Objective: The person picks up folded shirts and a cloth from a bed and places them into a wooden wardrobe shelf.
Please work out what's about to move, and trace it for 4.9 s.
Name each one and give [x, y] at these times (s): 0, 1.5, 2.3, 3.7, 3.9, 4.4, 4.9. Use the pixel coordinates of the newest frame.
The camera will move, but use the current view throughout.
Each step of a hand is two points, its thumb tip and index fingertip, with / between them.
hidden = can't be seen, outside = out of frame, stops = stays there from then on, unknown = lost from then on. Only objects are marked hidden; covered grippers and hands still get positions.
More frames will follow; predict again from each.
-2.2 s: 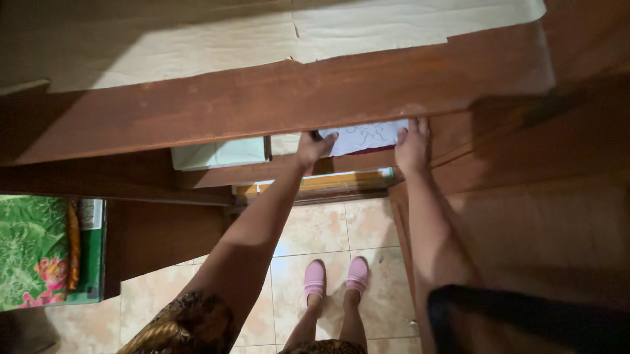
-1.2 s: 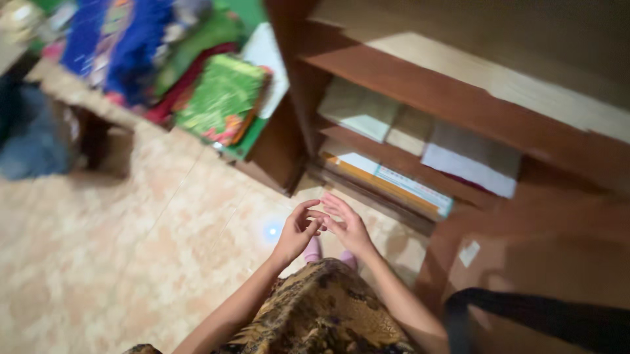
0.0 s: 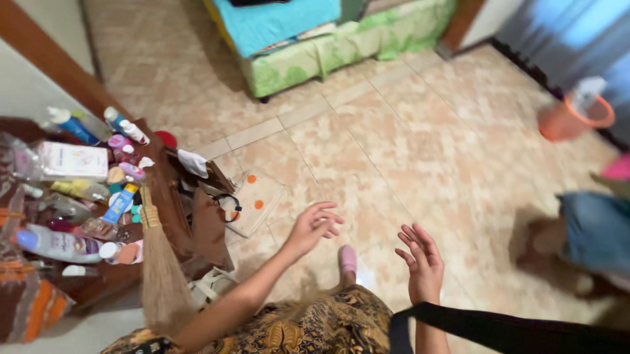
left hand: [333, 222]/[336, 207] outside outside outside outside outside outside
right hand: [413, 244]/[415, 226] outside outside outside outside outside outside

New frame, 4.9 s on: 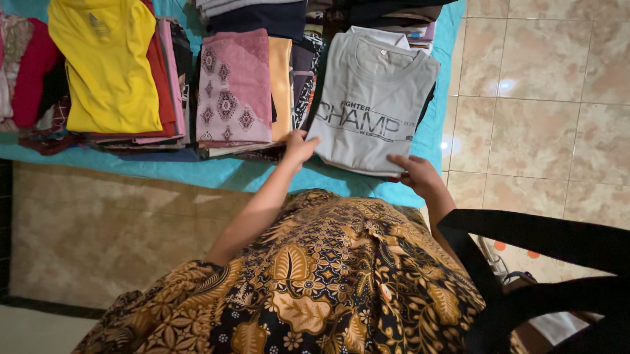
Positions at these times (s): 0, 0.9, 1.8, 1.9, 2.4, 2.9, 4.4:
folded grey CHAMP shirt stack: [372, 106] [374, 101] [375, 105] [373, 105] [372, 114] [379, 93] [377, 88]
folded crimson cloth: hidden [378, 168] [378, 168] [378, 168] [376, 156] [373, 144] [375, 131]
left hand: [319, 140]/[313, 142] [315, 127]/[317, 122] [322, 137]/[318, 136] [321, 138]/[320, 139] [325, 148]/[320, 150] [324, 109]/[329, 114] [316, 98]/[324, 105]
right hand: [393, 156]/[395, 162] [403, 139]/[403, 131] [396, 144]/[395, 150] [401, 143]/[399, 151] [397, 164]/[406, 169] [428, 130]/[421, 129] [433, 116]/[419, 120]

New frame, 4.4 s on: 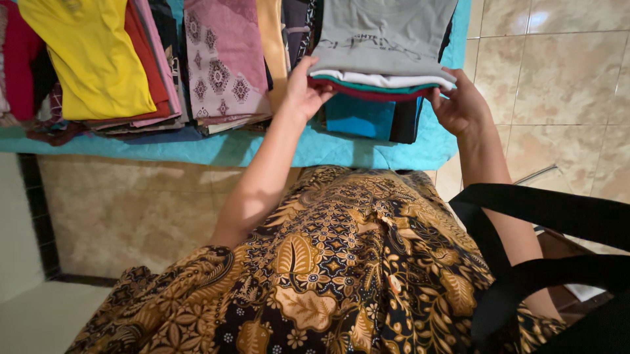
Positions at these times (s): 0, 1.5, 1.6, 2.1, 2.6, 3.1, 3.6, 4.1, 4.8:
folded grey CHAMP shirt stack: [384, 39] [384, 48] [388, 40] [428, 80] outside outside outside outside outside
folded crimson cloth: [376, 96] [379, 128] [386, 113] [531, 162] outside hidden hidden hidden hidden
left hand: [314, 58]/[324, 66] [332, 87]/[334, 84] [333, 72]/[333, 65] [375, 34]/[394, 35] [574, 93]/[567, 100] outside outside outside outside
right hand: [450, 66]/[434, 73] [420, 96]/[415, 97] [431, 80]/[420, 83] [488, 123]/[469, 125] outside outside outside outside outside

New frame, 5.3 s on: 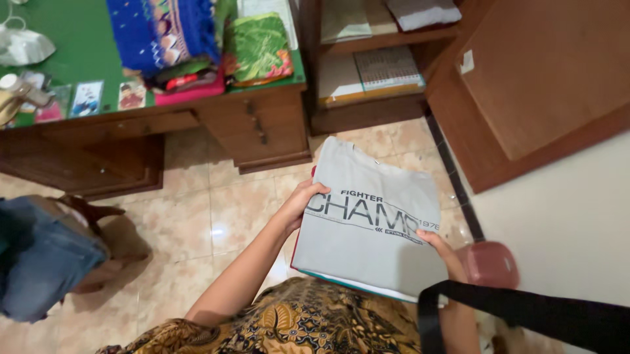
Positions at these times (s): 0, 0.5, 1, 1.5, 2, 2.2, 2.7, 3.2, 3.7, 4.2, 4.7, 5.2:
folded grey CHAMP shirt stack: [366, 220] [405, 92] [393, 32] outside [413, 15] [410, 17] [406, 12] [413, 16] outside [413, 10] [358, 24] [352, 36]
folded crimson cloth: [295, 251] hidden hidden hidden hidden hidden hidden hidden outside stops
left hand: [326, 189]/[333, 184] [362, 71]/[365, 74] [363, 12]/[363, 16] outside [395, 17]/[390, 17] [394, 23]/[392, 25] [382, 31]/[382, 37] [387, 29]/[388, 34] outside outside/[364, 8] [331, 8]/[326, 6] [330, 42]/[324, 42]
right hand: [427, 238]/[419, 241] [440, 94]/[433, 103] [423, 43]/[418, 52] outside [430, 15]/[432, 11] [430, 22]/[431, 25] outside [435, 0]/[436, 6] outside outside outside [367, 14]/[364, 17]

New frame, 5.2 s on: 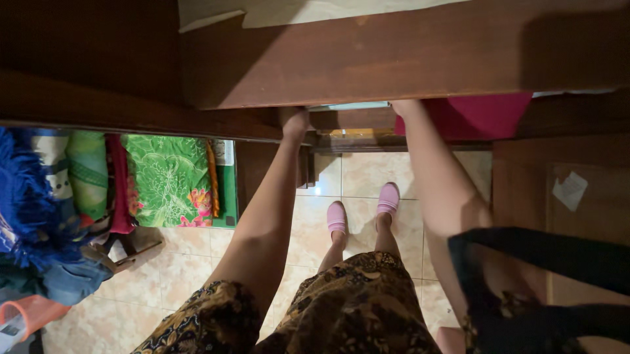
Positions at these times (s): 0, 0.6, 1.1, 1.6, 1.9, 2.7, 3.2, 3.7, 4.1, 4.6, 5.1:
folded grey CHAMP shirt stack: [352, 105] [362, 104] [330, 107] [330, 107] [330, 107] [330, 107] [330, 107] hidden hidden hidden hidden
folded crimson cloth: [471, 116] [470, 117] [494, 168] hidden hidden outside [205, 42] hidden hidden hidden hidden
left hand: [310, 113]/[303, 106] [332, 130]/[336, 106] [381, 91]/[433, 98] [285, 245]/[345, 263] outside [225, 111]/[233, 52] [247, 345]/[231, 321] outside outside outside outside
right hand: [389, 67]/[387, 59] [478, 125]/[475, 127] [527, 200]/[488, 193] unknown

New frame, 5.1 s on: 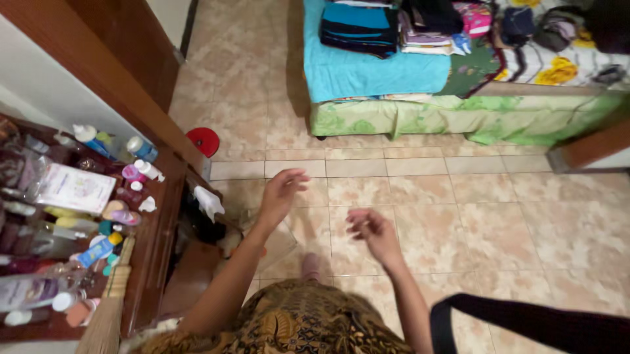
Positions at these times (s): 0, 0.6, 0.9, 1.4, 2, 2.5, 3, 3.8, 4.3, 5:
blue and black folded clothes stack: [359, 28] [359, 28] [359, 28] [359, 28] [368, 28] [367, 20] [374, 27] [376, 8] [374, 33] [371, 19]
left hand: [298, 179]/[303, 172] [314, 64]/[319, 56] [290, 8]/[292, 1] outside outside [333, 2]/[333, 7] outside [340, 2]/[339, 10] outside [336, 3]/[340, 4]
right hand: [358, 225]/[350, 215] [378, 79]/[375, 81] [339, 34]/[339, 33] [318, 7]/outside outside outside outside outside outside outside

